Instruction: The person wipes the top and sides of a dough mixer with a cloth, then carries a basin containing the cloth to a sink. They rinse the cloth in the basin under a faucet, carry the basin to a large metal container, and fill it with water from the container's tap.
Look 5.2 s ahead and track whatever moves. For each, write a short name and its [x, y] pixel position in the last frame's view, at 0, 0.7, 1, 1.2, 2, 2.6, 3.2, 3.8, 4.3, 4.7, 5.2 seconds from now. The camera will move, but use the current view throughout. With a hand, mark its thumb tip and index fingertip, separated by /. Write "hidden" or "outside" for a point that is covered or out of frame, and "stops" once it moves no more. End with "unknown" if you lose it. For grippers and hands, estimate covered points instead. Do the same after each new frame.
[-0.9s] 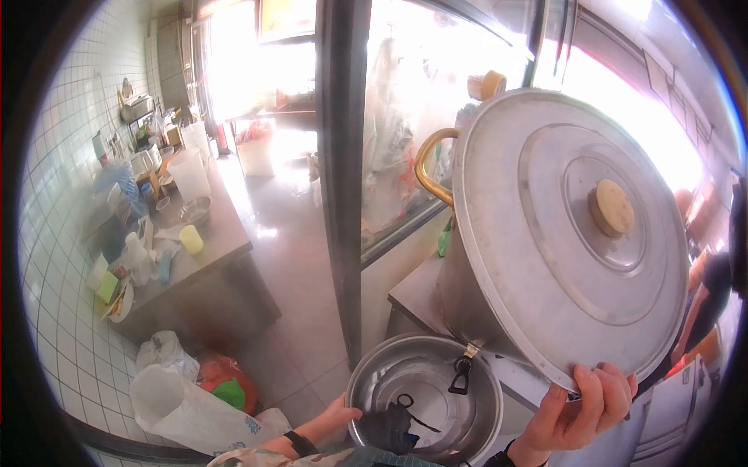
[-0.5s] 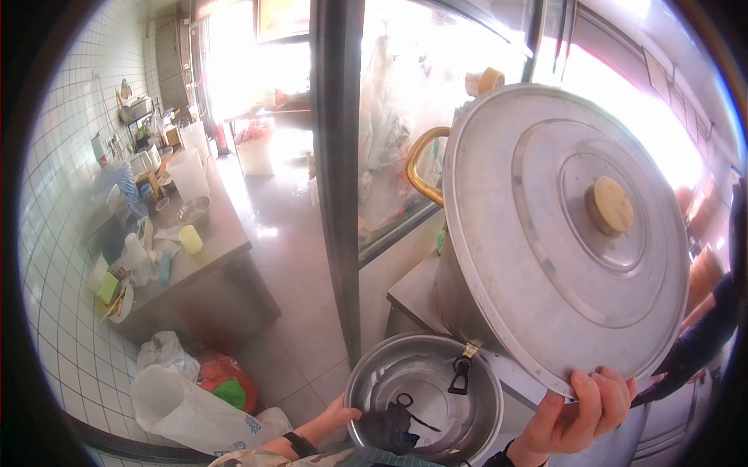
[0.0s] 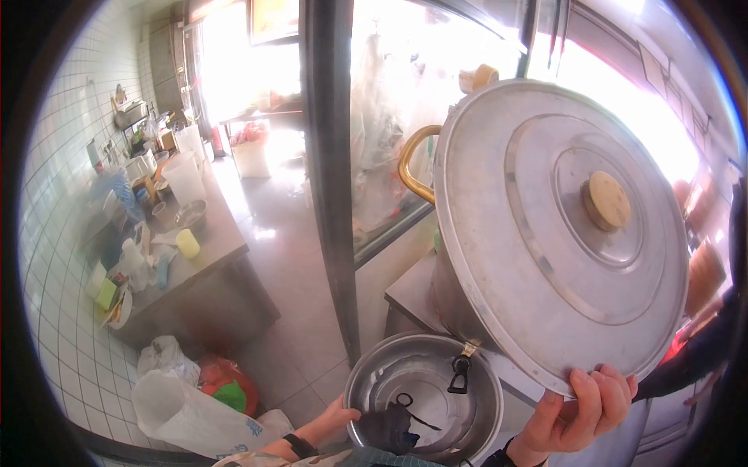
large lidded metal container with tap: [547, 237] [543, 238] [543, 237] [543, 236] [537, 239] stops

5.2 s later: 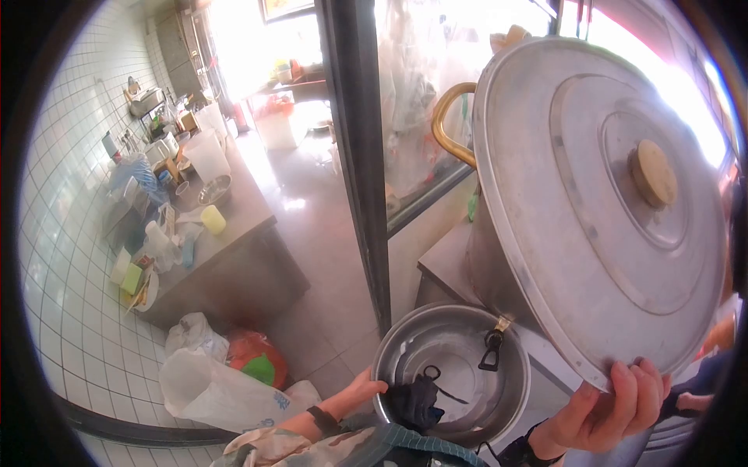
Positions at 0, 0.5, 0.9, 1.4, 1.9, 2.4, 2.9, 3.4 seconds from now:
large lidded metal container with tap: [583, 214] [580, 217] [576, 289] [572, 290] [555, 268] [542, 256] stops
right hand: [595, 391]/[621, 368] [600, 384]/[626, 361] [586, 371]/[620, 351] [601, 332]/[623, 319] [637, 217]/[651, 206] [620, 167]/[628, 156] [532, 273]/[544, 251] [503, 325]/[504, 312]

